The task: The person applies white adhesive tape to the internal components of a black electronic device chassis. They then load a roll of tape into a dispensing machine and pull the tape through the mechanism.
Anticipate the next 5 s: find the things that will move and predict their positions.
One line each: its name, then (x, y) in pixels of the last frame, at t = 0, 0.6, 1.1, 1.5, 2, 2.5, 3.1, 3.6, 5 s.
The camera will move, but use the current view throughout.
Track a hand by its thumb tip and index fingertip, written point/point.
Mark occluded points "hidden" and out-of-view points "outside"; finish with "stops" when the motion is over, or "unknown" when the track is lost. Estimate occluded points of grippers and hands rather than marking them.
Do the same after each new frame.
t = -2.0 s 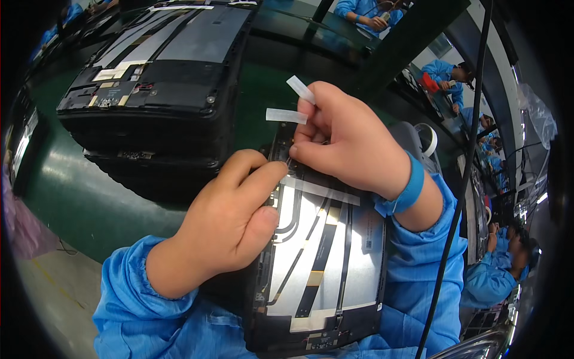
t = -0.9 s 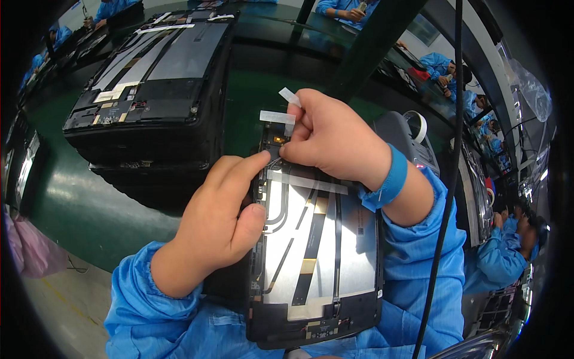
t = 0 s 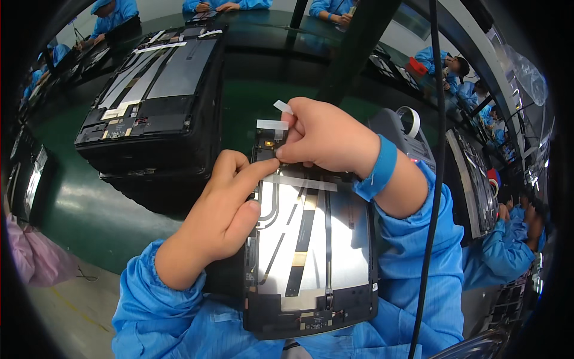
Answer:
short white tape strip: (272, 125) (268, 161) (280, 147) (284, 141) (280, 140) (280, 143) (279, 145) (280, 136) (271, 148)
short white tape strip: (283, 107) (261, 129) (283, 114) (277, 123) (277, 121) (285, 112) (286, 121) (283, 107) (255, 128)
right hand: (285, 153)/(291, 131) (277, 157)/(277, 139) (283, 136)/(288, 140) (280, 157)/(290, 144) (279, 147)/(290, 142) (280, 128)/(290, 135) (280, 139)/(294, 145) (279, 147)/(285, 128) (284, 141)/(271, 137)

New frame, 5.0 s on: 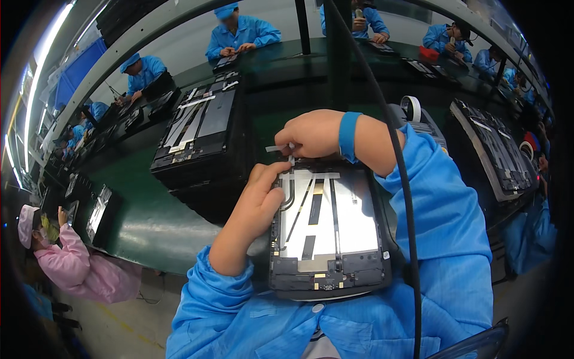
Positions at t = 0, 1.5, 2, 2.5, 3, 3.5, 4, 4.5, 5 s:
short white tape strip: (275, 148) (289, 136) (289, 142) (298, 127) (287, 129) (294, 123) (336, 121) (355, 119) (359, 107)
left hand: (279, 194)/(287, 167) (281, 196)/(288, 168) (281, 196)/(288, 169) (280, 194)/(289, 167) (278, 193)/(284, 170) (269, 190)/(276, 181) (330, 140)/(316, 145) (360, 127)/(350, 129) (342, 177)/(358, 160)
right hand: (298, 153)/(290, 153) (296, 151)/(300, 149) (298, 153)/(304, 153) (291, 146)/(308, 141) (285, 157)/(297, 142) (290, 146)/(303, 133) (339, 135)/(341, 146) (367, 126)/(361, 122) (362, 128)/(362, 119)

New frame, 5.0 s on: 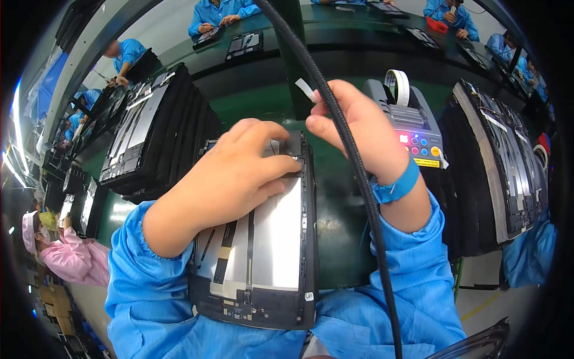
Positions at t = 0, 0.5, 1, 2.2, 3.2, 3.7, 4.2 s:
black tablet chassis with silver plate: (256, 232) (256, 232) (256, 232) (134, 179) (127, 120) stops
short white tape strip: (306, 90) (284, 111) (286, 164) hidden hidden hidden hidden
left hand: (276, 186)/(298, 165) (262, 183)/(274, 159) (267, 166)/(277, 157) (80, 259)/(100, 155) (106, 179)/(105, 141) (186, 259)/(182, 243) (202, 276)/(198, 265)
right hand: (308, 120)/(313, 104) (294, 149)/(293, 125) (287, 160)/(303, 153) (173, 184)/(205, 97) (146, 177)/(162, 104) (417, 176)/(419, 181) (417, 163)/(404, 170)

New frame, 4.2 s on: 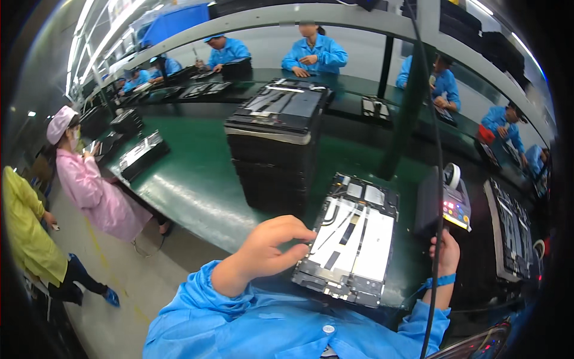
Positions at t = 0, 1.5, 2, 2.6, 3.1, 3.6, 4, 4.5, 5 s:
short white tape strip: hidden (354, 185) (328, 169) (338, 169) (340, 170) (336, 174) (336, 191) stops
short white tape strip: hidden (354, 171) (331, 165) (344, 161) (346, 163) (343, 165) (344, 181) (352, 167) (350, 172)
left hand: (305, 249)/(314, 237) (328, 220)/(329, 196) (325, 220)/(328, 201) (321, 224)/(327, 197) (320, 219)/(328, 199) (321, 217)/(335, 194) (325, 216)/(336, 197) stops
right hand: (448, 229)/(438, 234) (350, 198)/(352, 182) (341, 186)/(338, 172) (342, 187)/(347, 175) (341, 187)/(347, 175) (345, 191)/(346, 179) (347, 194)/(347, 189) (342, 189)/(344, 185) (344, 189)/(348, 187)

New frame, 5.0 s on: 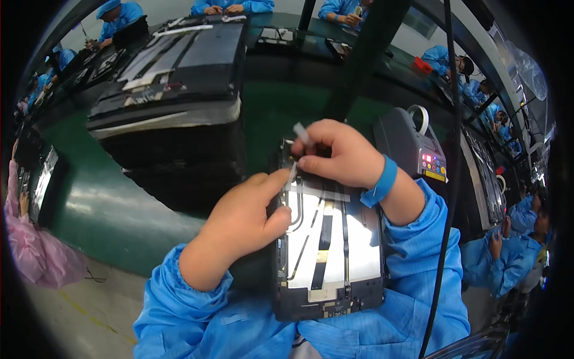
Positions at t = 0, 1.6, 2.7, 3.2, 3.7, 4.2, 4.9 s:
short white tape strip: (293, 171) (299, 161) (313, 161) hidden hidden hidden hidden
short white tape strip: (302, 134) (305, 139) hidden (393, 172) (362, 132) (360, 135) (345, 175)
left hand: (285, 211)/(287, 173) (282, 211)/(285, 173) (322, 254)/(326, 242) (358, 192)/(365, 169) (344, 198)/(360, 178) (336, 184)/(349, 171) (341, 178)/(342, 166)
right hand: (300, 160)/(303, 156) (301, 156)/(310, 163) (327, 260)/(326, 239) (401, 178)/(397, 182) (361, 166)/(361, 142) (363, 163)/(364, 144) (352, 173)/(358, 170)

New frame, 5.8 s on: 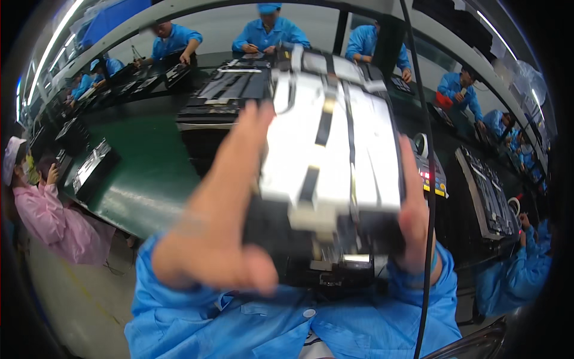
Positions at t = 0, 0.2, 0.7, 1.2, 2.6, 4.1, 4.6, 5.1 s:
black tablet chassis with silver plate: (330, 148) (253, 65) (238, 77) (255, 80) (146, 107) hidden hidden hidden
black tablet chassis with silver plate: (330, 269) (330, 269) (330, 269) (330, 269) (330, 269) (330, 269) (345, 230) (338, 226)
stack of black tablet chassis: (211, 144) (211, 144) (211, 144) (251, 148) (156, 175) (154, 132) stops
left hand: (279, 285)/(271, 118) (173, 46)/(221, 42) (168, 127)/(196, 121) (200, 159)/(225, 159) (96, 147)/(85, 139) (161, 166)/(166, 151) (272, 203)/(285, 195) (322, 261)/(321, 219)
right hand: (405, 206)/(398, 135) (299, 68)/(306, 59) (303, 107)/(296, 131) (273, 137)/(263, 152) (184, 107)/(195, 86) (463, 259)/(461, 258) (435, 222)/(430, 221) (373, 252)/(372, 253)

